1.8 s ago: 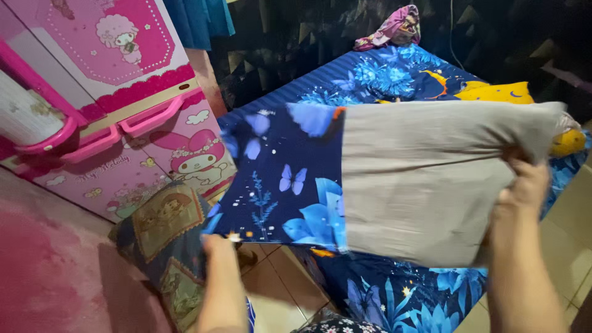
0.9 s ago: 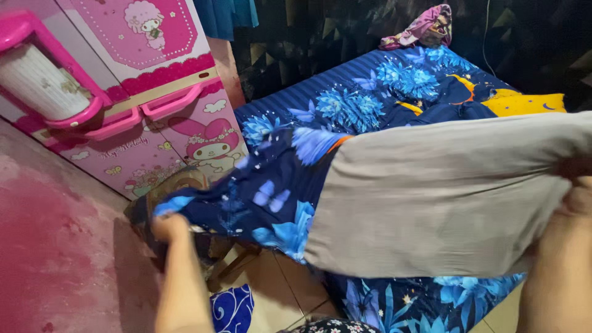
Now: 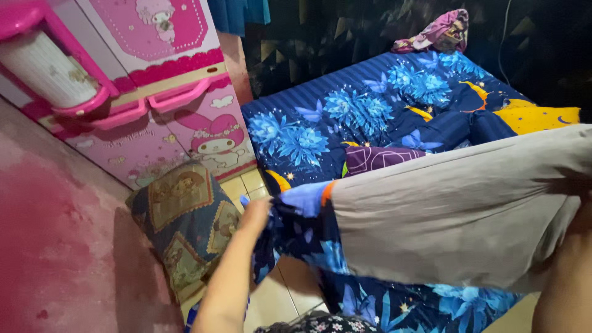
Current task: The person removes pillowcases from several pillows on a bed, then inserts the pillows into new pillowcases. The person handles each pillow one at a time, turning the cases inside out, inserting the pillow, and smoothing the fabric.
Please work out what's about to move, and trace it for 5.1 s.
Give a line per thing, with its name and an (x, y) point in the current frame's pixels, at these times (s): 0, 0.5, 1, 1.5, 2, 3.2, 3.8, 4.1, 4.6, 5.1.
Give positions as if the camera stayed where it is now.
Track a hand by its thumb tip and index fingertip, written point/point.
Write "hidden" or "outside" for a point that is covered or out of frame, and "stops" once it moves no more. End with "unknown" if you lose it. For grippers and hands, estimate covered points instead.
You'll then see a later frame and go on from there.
light grey pillow: (453, 211) (432, 176) (357, 180) (218, 165) (229, 204) (185, 182) stops
blue butterfly pillowcase: (296, 227) (251, 264) (220, 332) outside outside hidden hidden hidden hidden hidden
purple and green floral pillowcase: (379, 159) (379, 159) (379, 159) (379, 159) (379, 159) (379, 159) (379, 159) (379, 159) (404, 111) (414, 63)
left hand: (265, 204)/(266, 203) (210, 263)/(207, 263) (186, 309)/(174, 314) (128, 242)/(151, 232) (179, 252)/(180, 249) (312, 206)/(312, 199) (341, 204)/(341, 201) (340, 197)/(341, 194) (336, 200)/(337, 197) (358, 187)/(356, 154)
right hand: (561, 191)/(561, 171) (503, 160)/(504, 139) (363, 141)/(360, 126) (187, 231)/(173, 226) (193, 270)/(177, 261) (350, 238)/(356, 224) (368, 224)/(376, 220) (371, 209)/(378, 218) (385, 206)/(387, 207) (419, 185)/(418, 182)

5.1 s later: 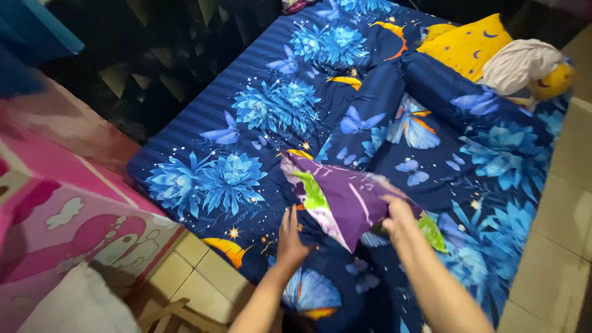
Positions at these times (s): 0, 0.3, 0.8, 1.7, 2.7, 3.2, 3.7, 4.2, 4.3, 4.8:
purple and green floral pillowcase: (356, 199) (350, 254) (315, 271) outside outside outside outside outside outside outside
left hand: (315, 246)/(292, 205) (307, 226)/(310, 198) (327, 265)/(302, 248) outside outside outside outside outside/(209, 327) outside outside
right hand: (380, 197)/(376, 193) (403, 206)/(394, 210) (380, 299)/(380, 286) outside/(275, 328) outside outside outside outside outside outside/(418, 329)

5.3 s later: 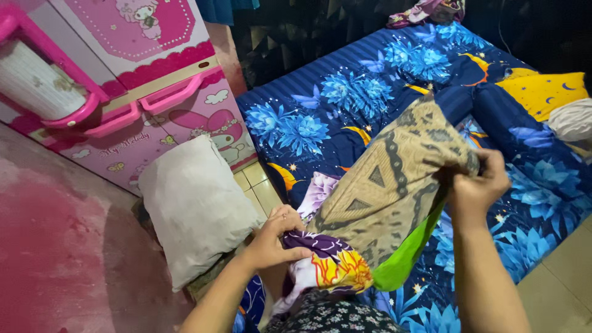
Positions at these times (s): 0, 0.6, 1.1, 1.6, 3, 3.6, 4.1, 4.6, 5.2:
purple and green floral pillowcase: (333, 259) (352, 261) (371, 230) (287, 223) (291, 175) (252, 227) (240, 265) (211, 324) (211, 324)
beige diamond-patterned pillow: (393, 185) (411, 180) (390, 151) (367, 194) (489, 184) (511, 173) (441, 175) (302, 142) (180, 197)
left hand: (307, 256)/(301, 235) (303, 245)/(298, 245) (337, 194)/(328, 178) (342, 190)/(335, 172) (169, 164)/(177, 165) (194, 179)/(203, 178) (167, 267)/(163, 273) (144, 303)/(134, 300) (144, 236)/(165, 236)
right hand: (462, 165)/(468, 159) (485, 150)/(495, 145) (444, 150)/(462, 139) (374, 186)/(373, 154) outside (560, 141)/(566, 126) (479, 142)/(482, 130) (316, 69)/(313, 53) (198, 240)/(179, 235)

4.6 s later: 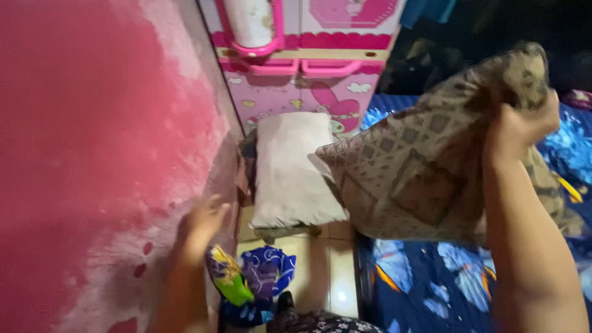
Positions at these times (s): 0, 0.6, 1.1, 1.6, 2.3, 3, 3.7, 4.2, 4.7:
beige diamond-patterned pillow: (439, 166) (317, 165) (319, 179) (307, 182) (300, 188) (303, 184) (299, 198) (302, 185) (295, 191)
left hand: (224, 208)/(218, 201) (245, 160)/(254, 169) (278, 172)/(263, 162) (257, 159)/(252, 150) (244, 187)/(238, 176) (237, 193)/(236, 182) (225, 194)/(233, 199) (234, 186)/(235, 186) (238, 192)/(226, 187)
right hand: (509, 108)/(521, 92) (285, 190)/(276, 176) (291, 189)/(295, 180) (332, 178)/(340, 167) (282, 180)/(287, 159) (247, 203)/(241, 197) (299, 120)/(309, 113) (294, 151)/(299, 137) (335, 177)/(345, 171)

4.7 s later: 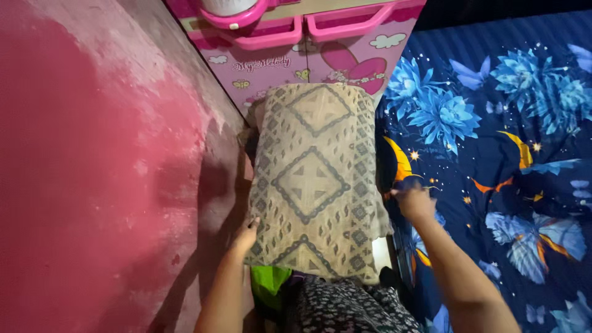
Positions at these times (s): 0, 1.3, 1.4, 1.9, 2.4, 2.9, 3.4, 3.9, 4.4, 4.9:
beige diamond-patterned pillow: (314, 180) (323, 176) (321, 176) (321, 176) (269, 131) stops
blue floral bolster pillow: (560, 185) (560, 185) (560, 185) (560, 185) (560, 185) (560, 185) (560, 185) (560, 185) outside outside
left hand: (259, 219)/(243, 212) (232, 239)/(244, 229) (232, 241)/(244, 231) (286, 226)/(283, 210) (405, 214)/(407, 208) (463, 208)/(464, 203) (497, 190)/(499, 187) (501, 178)/(502, 177) (487, 182)/(486, 181) (520, 182)/(518, 174)
right hand: (381, 191)/(391, 177) (289, 266)/(276, 255) (307, 208)/(309, 189) (331, 258)/(329, 251) (478, 268)/(477, 261) (539, 267)/(540, 263) (560, 245)/(567, 243) (553, 196)/(572, 196) (557, 197)/(554, 202) outside

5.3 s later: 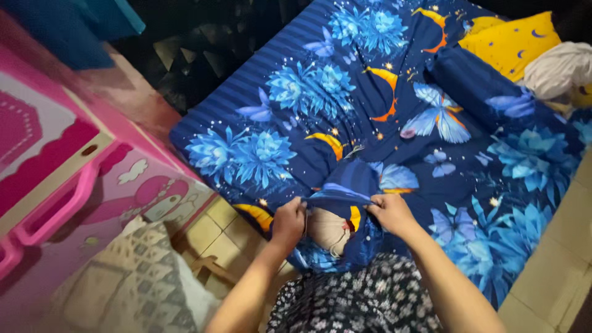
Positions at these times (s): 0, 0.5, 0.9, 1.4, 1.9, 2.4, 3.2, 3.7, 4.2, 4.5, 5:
blue floral bolster pillow: (340, 213) (337, 261) (341, 259) (339, 279) (344, 268) (347, 273) (325, 273) (406, 220) (482, 262) (383, 204) (357, 246)
left hand: (307, 205)/(305, 203) (316, 241)/(312, 239) (321, 271)/(319, 257) (325, 286)/(320, 267) (309, 276)/(302, 270) (300, 288)/(296, 283) (315, 270)/(316, 258) (288, 263)/(301, 272) (332, 235)/(326, 222) (359, 239)/(333, 221) (329, 319)/(324, 285)
right hand: (368, 209)/(373, 210) (348, 273)/(360, 251) (395, 316)/(401, 297) outside (414, 318)/(410, 307) (413, 307)/(409, 294) (340, 305)/(337, 296) (489, 259)/(497, 250) outside (549, 291)/(557, 291) (412, 249)/(395, 238)

